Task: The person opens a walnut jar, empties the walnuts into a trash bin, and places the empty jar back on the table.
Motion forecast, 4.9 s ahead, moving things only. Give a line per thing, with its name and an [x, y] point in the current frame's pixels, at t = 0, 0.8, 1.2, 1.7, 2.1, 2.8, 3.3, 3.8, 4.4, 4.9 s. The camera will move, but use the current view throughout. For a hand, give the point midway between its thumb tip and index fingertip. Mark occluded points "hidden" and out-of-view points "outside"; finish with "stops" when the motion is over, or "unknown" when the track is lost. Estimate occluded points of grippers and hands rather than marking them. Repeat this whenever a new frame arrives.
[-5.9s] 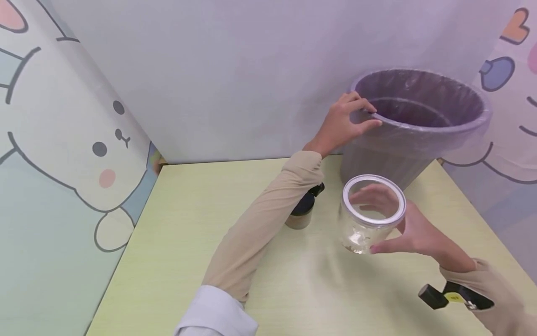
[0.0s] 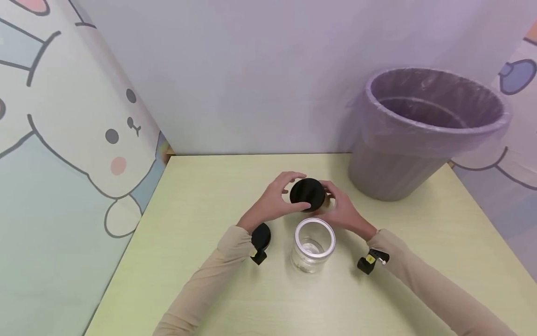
clear walnut jar: [311, 205] [320, 192] [321, 191] [322, 186] [325, 185] [324, 187] stops
round black lid: [308, 193] [306, 189] [307, 187] [306, 179] [308, 181] [307, 185] [306, 184] [308, 185] [306, 187] [305, 188]
left hand: [309, 192] [314, 192] [315, 188] [313, 179] [314, 183] [311, 191] [312, 184] [309, 194] [311, 193] [312, 189]
right hand: [313, 202] [315, 195] [315, 193] [315, 188] [318, 188] [316, 191] stops

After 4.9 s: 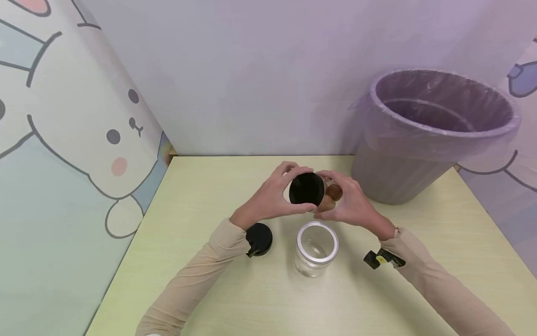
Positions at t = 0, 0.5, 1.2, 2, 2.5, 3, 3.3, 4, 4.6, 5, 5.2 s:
round black lid: [307, 190] [305, 191] [306, 190] [306, 191] [306, 191] [306, 191] [304, 192] [299, 188] [288, 187] [282, 189] [278, 189]
left hand: [315, 192] [308, 201] [315, 190] [312, 196] [311, 196] [309, 197] [311, 195] [306, 190] [294, 189] [288, 190] [285, 191]

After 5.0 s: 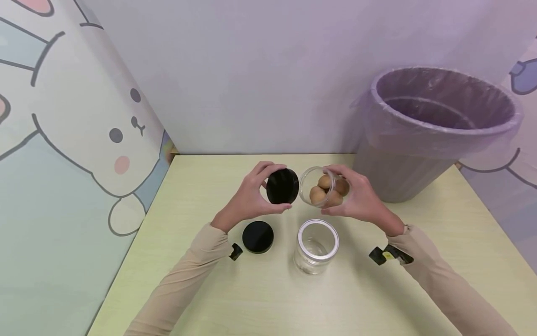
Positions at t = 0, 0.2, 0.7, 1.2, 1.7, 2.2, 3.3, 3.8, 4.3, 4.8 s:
clear walnut jar: [324, 188] [324, 187] [326, 188] [328, 188] [332, 184] [344, 182] [381, 183] [397, 182] [414, 178] [439, 172]
round black lid: [283, 187] [279, 187] [271, 191] [267, 192] [265, 196] [263, 200] [265, 206] [264, 208] [267, 211] [267, 211]
left hand: [288, 188] [286, 189] [279, 192] [274, 194] [271, 198] [268, 202] [270, 206] [269, 209] [285, 186] [307, 161]
right hand: [325, 191] [325, 192] [327, 193] [329, 193] [333, 189] [345, 187] [384, 190] [400, 189] [420, 185] [448, 181]

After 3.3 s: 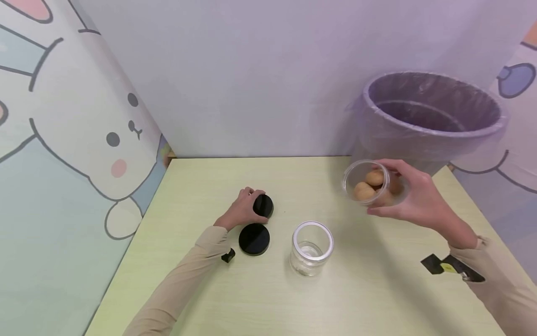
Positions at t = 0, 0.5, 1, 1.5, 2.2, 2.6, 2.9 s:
clear walnut jar: [373, 184] [389, 183] [404, 179] [429, 173] [465, 160] [487, 145] [500, 131]
left hand: [266, 208] [266, 211] [281, 188] [302, 164] [331, 133] [350, 114] [366, 106]
right hand: [376, 191] [392, 190] [411, 186] [437, 182] [475, 167] [495, 152] [505, 135]

